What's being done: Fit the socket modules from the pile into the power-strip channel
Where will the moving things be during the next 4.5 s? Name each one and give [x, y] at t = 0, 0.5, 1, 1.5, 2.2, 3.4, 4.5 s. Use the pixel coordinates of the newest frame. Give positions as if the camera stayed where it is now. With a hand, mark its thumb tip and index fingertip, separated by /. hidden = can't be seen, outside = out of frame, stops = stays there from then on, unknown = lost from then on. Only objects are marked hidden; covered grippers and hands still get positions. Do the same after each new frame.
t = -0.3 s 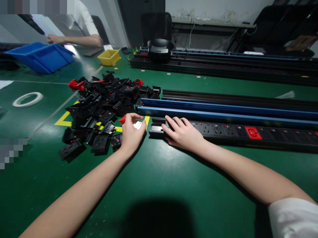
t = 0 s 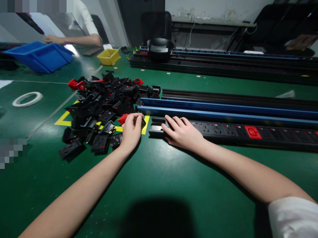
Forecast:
black socket module: [142, 123] [140, 123] [145, 125] [147, 125] [151, 125] [155, 124] [161, 125]
left hand: [141, 116]/[143, 116] [144, 122]/[145, 117] [144, 117]/[145, 114] [146, 117]/[147, 116] [148, 119]/[148, 119] [157, 125]/[148, 128] [148, 118]/[149, 124]
right hand: [167, 135]/[163, 125] [167, 136]/[163, 125] [167, 136]/[164, 126] [167, 135]/[167, 128] [168, 135]/[165, 118] [167, 136]/[167, 117] [168, 136]/[157, 122]

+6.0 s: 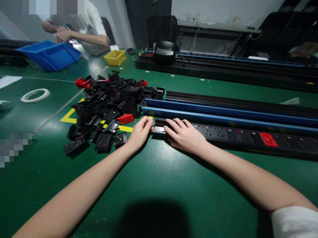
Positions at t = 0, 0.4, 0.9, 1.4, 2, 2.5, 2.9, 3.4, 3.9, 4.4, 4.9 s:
black socket module: hidden hidden hidden [142, 117] [148, 124] [146, 122] [145, 122] [148, 128] [151, 125] [153, 124] [159, 124]
left hand: [153, 121]/[152, 127] [150, 121]/[148, 121] [144, 120]/[138, 109] [148, 124]/[145, 114] [151, 125]/[150, 119] [145, 125]/[145, 117] [146, 123]/[146, 117] [146, 118]/[148, 117] [147, 115]/[151, 117] [146, 117]/[149, 119] [154, 121]/[153, 126]

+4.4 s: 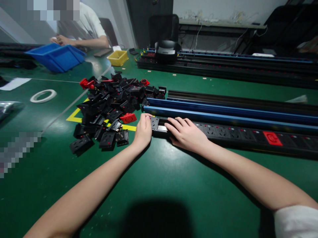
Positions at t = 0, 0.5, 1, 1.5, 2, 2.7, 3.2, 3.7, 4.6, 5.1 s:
black socket module: [155, 123] [161, 123] [164, 125] [163, 126] [164, 126] [168, 125] stops
left hand: [148, 116]/[151, 118] [156, 120]/[154, 125] [165, 126]/[159, 129] [168, 133]/[162, 122] [164, 134]/[162, 123] [149, 125]/[147, 118] [95, 124]/[93, 116] [127, 120]/[117, 110] [150, 125]/[149, 125] [149, 126]/[149, 126]

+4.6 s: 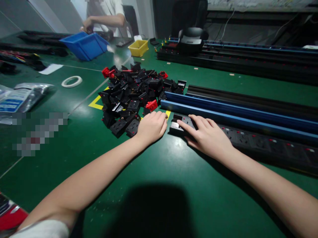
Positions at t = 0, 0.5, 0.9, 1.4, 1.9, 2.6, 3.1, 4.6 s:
black socket module: hidden hidden hidden hidden [160, 127] [160, 126] [161, 119] [166, 120]
left hand: [165, 121]/[164, 120] [164, 122]/[163, 121] [161, 119]/[165, 117] [162, 120]/[165, 117] [158, 115]/[160, 113] [159, 116]/[160, 119] [166, 122]/[165, 114] [161, 116]/[168, 109]
right hand: [187, 135]/[178, 122] [188, 135]/[179, 122] [188, 135]/[186, 125] stops

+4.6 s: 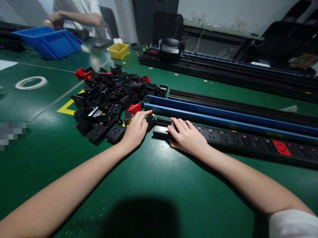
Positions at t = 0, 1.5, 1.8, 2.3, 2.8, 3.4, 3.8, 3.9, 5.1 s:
black socket module: [150, 122] [153, 124] [153, 124] [153, 124] [155, 124] [161, 125] [165, 127] stops
left hand: [145, 119]/[152, 112] [150, 116]/[153, 117] [150, 116]/[153, 117] [151, 116]/[152, 117] [152, 117]/[154, 117] [160, 125]/[158, 116] [162, 125]/[156, 132] [162, 126]/[157, 131] [163, 135]/[157, 129]
right hand: [171, 137]/[169, 127] [171, 138]/[168, 119] stops

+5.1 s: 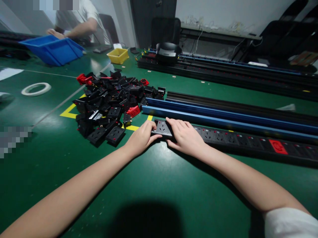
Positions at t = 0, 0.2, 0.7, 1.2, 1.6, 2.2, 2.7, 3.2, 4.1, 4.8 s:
black socket module: [127, 120] [127, 120] [127, 120] [127, 120] [127, 120] [127, 120] [127, 120] [128, 121] [133, 121] [145, 122]
left hand: [161, 135]/[155, 130] [160, 135]/[157, 131] [154, 127]/[154, 130] [149, 122]/[149, 128] [151, 123]/[150, 130] [152, 125]/[153, 132] [149, 126]/[152, 132] [150, 127]/[153, 132] [154, 131]/[155, 134] [148, 124]/[149, 121]
right hand: [168, 139]/[166, 119] [168, 139]/[166, 119] [168, 139]/[159, 124] [167, 139]/[159, 129] [168, 138]/[168, 133] [168, 138]/[166, 130] stops

